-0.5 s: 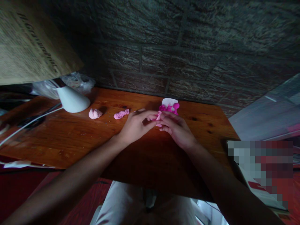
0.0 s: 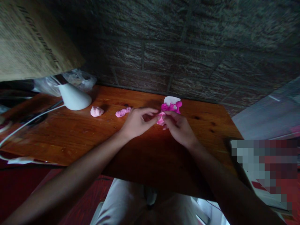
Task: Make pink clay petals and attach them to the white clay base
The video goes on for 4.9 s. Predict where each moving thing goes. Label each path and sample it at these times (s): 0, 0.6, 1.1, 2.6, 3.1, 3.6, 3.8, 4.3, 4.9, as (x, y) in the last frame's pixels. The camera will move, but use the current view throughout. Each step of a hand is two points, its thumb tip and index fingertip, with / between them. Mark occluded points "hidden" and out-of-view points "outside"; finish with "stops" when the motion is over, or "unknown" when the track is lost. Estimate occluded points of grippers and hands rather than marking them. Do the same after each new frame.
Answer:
left hand: (159, 118)/(160, 113) (157, 118)/(160, 118) (161, 119)/(160, 116) (159, 115)/(161, 114) (161, 115)/(162, 115) (160, 115)/(160, 116) (158, 116)/(161, 113) (157, 118)/(160, 120) (156, 118)/(156, 119)

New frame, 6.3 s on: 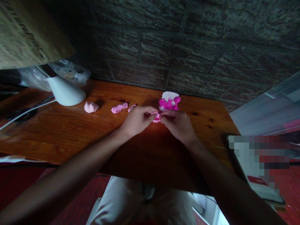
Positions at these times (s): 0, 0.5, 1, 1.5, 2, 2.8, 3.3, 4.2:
cup-shaped pink clay petal: (156, 116) (157, 117) (155, 115) (159, 113) (159, 111) (160, 105) (160, 105) (158, 106)
left hand: (157, 115)/(159, 116) (157, 115)/(160, 113) (156, 114)/(157, 108) (161, 113)/(160, 116) (160, 114)/(160, 114) (158, 113)/(159, 108) (155, 105)/(156, 105) (156, 107)/(158, 106)
right hand: (161, 117)/(157, 118) (161, 114)/(158, 114) (159, 114)/(158, 110) (160, 112)/(160, 107) (161, 112)/(160, 107) (162, 110)/(162, 104) (160, 112)/(161, 104) (161, 109)/(160, 105)

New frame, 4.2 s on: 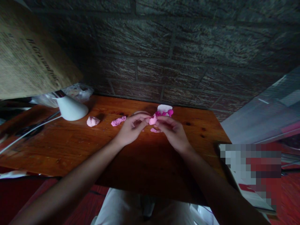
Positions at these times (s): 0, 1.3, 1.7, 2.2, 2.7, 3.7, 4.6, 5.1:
cup-shaped pink clay petal: (153, 120) (153, 125) (153, 125) (154, 121) (156, 119) (154, 131) (155, 133) (155, 133)
flat pink clay piece: hidden hidden hidden hidden hidden (137, 118) (151, 124) (151, 129)
left hand: (151, 121)/(153, 119) (152, 124)/(154, 123) (153, 126)/(154, 126) (153, 124)/(153, 123) (142, 117)/(143, 114) (140, 120)/(142, 117) (153, 128)/(153, 122) (153, 133)/(154, 129)
right hand: (154, 123)/(154, 118) (156, 122)/(152, 121) (154, 123)/(150, 124) (156, 121)/(152, 120) (159, 120)/(157, 116) (156, 137)/(153, 129) (156, 127)/(153, 124) (155, 131)/(153, 131)

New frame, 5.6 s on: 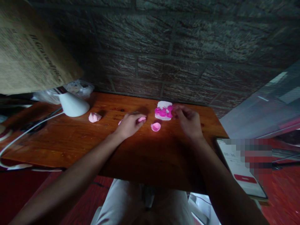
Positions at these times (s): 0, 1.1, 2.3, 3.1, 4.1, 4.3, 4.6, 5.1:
cup-shaped pink clay petal: (156, 127) (155, 118) stops
flat pink clay piece: (142, 119) (146, 127) stops
left hand: (146, 120)/(148, 119) (157, 124)/(155, 121) (156, 121)/(157, 118) (154, 120)/(155, 118) (154, 120)/(152, 110) (154, 118)/(153, 111) (155, 119)/(152, 110) (155, 121)/(151, 110)
right hand: (175, 105)/(173, 108) (161, 116)/(159, 117) (154, 121)/(157, 114) (154, 122)/(156, 113) (151, 124)/(152, 116) (152, 122)/(151, 117) stops

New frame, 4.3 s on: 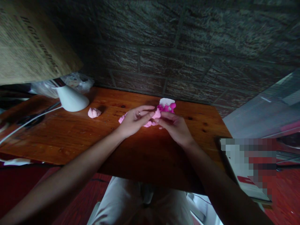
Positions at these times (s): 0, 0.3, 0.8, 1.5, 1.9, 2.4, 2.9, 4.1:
left hand: (156, 115)/(155, 108) (157, 117)/(154, 107) stops

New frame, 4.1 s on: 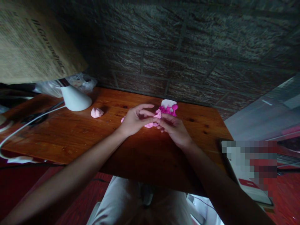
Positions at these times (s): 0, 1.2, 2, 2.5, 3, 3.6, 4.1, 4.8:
cup-shaped pink clay petal: (158, 115) (155, 117) (161, 120) (160, 124) (157, 120) (161, 121) (163, 120) (160, 116)
left hand: (158, 120)/(154, 107) (154, 114)/(154, 111) (156, 121)/(160, 116) (157, 128)/(160, 124) (155, 125)/(157, 125) (157, 128)/(159, 127) (158, 123)/(159, 118) (159, 121)/(162, 115)
right hand: (155, 120)/(154, 117) (157, 121)/(154, 116) (160, 116)/(159, 118) (162, 118)/(155, 120) (161, 117)/(155, 121) (160, 122)/(156, 122) (161, 121)/(157, 118) (160, 116)/(158, 114)

